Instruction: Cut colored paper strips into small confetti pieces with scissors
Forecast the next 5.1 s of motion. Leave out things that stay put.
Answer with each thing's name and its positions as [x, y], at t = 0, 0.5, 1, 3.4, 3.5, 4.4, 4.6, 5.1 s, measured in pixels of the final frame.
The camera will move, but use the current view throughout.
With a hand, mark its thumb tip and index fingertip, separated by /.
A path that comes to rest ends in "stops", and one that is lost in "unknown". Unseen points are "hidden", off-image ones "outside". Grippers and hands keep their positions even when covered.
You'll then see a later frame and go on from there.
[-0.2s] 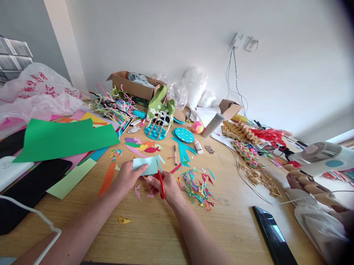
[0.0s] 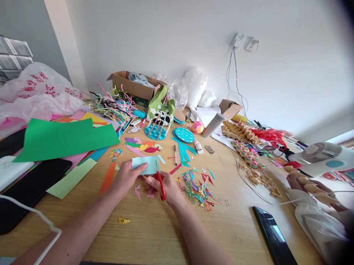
red-handled scissors: [160, 183] [161, 181] [162, 181] [163, 179] [163, 179] [164, 178] [171, 173] [182, 167]
light blue paper sheet: [145, 165] [146, 165] [147, 165] [116, 176] [115, 176] hidden hidden [91, 174]
left hand: [148, 164]/[148, 167] [150, 166]/[148, 171] [151, 166]/[149, 169] [110, 182]/[113, 179] [110, 182]/[112, 180] unknown
right hand: [147, 180]/[146, 185] [148, 177]/[148, 184] [150, 174]/[152, 182] [152, 176]/[160, 180] [151, 176]/[160, 180] [153, 173]/[163, 179] [160, 167]/[167, 174] [173, 159]/[176, 168]

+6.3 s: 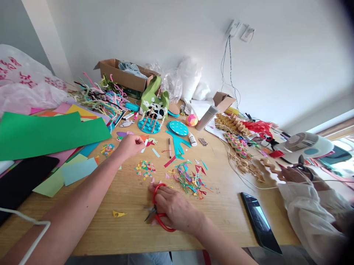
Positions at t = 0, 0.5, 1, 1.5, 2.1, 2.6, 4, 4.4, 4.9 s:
red-handled scissors: [156, 210] [172, 188] [166, 166] [169, 167] [159, 175] stops
narrow light blue paper strip: [144, 146] [147, 145] [153, 157] [151, 163] [143, 157] stops
left hand: [144, 145]/[143, 148] [147, 146]/[146, 147] [154, 159]/[153, 160] [157, 166]/[155, 168] [150, 158]/[150, 158] [151, 159]/[148, 159] [152, 161]/[152, 162] stops
right hand: [150, 222]/[153, 207] [167, 194]/[172, 190] [154, 164]/[158, 162] [157, 165]/[161, 164] [148, 174]/[152, 177] [148, 174]/[152, 179] stops

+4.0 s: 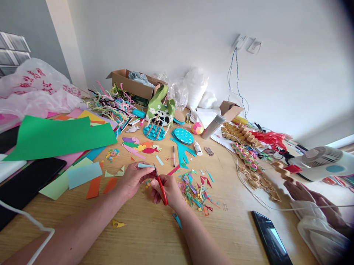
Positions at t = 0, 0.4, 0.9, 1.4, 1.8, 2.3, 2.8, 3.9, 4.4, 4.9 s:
narrow light blue paper strip: [146, 166] [146, 166] [146, 165] [146, 164] [147, 164] [148, 164] [149, 163] [152, 162] stops

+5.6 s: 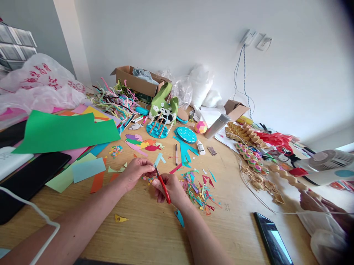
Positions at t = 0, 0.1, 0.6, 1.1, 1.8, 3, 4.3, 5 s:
narrow light blue paper strip: [158, 159] [159, 161] [161, 161] [161, 161] [163, 164] [162, 171] hidden hidden

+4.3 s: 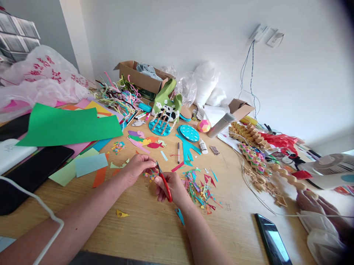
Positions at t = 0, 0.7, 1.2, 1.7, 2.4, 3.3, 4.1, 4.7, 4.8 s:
right hand: [153, 179]/[158, 188] [154, 178]/[158, 187] [153, 179]/[158, 187] [153, 178]/[158, 187] [153, 182]/[159, 188] [154, 178]/[154, 187] stops

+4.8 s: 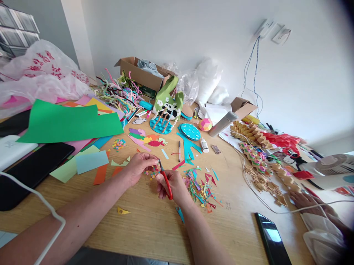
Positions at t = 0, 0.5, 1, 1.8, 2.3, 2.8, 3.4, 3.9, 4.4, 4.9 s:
red-handled scissors: [165, 179] [166, 179] [166, 179] [166, 179] [166, 179] [166, 180] [165, 179] [165, 175] [161, 177] [175, 173]
left hand: [160, 162]/[158, 162] [159, 162]/[159, 162] [160, 162]/[158, 163] [160, 163]/[159, 163] [160, 161]/[159, 164] [160, 163]/[159, 163] [160, 163]/[158, 163] [151, 161]/[155, 157] [160, 167]/[163, 168] [163, 166]/[161, 166]
right hand: [154, 175]/[155, 184] [155, 176]/[154, 184] [155, 175]/[155, 183] [154, 176]/[156, 182] [154, 176]/[155, 183] [154, 177]/[155, 183] [154, 177]/[156, 183] [157, 174]/[165, 180] [161, 175]/[166, 177] [163, 168]/[166, 168]

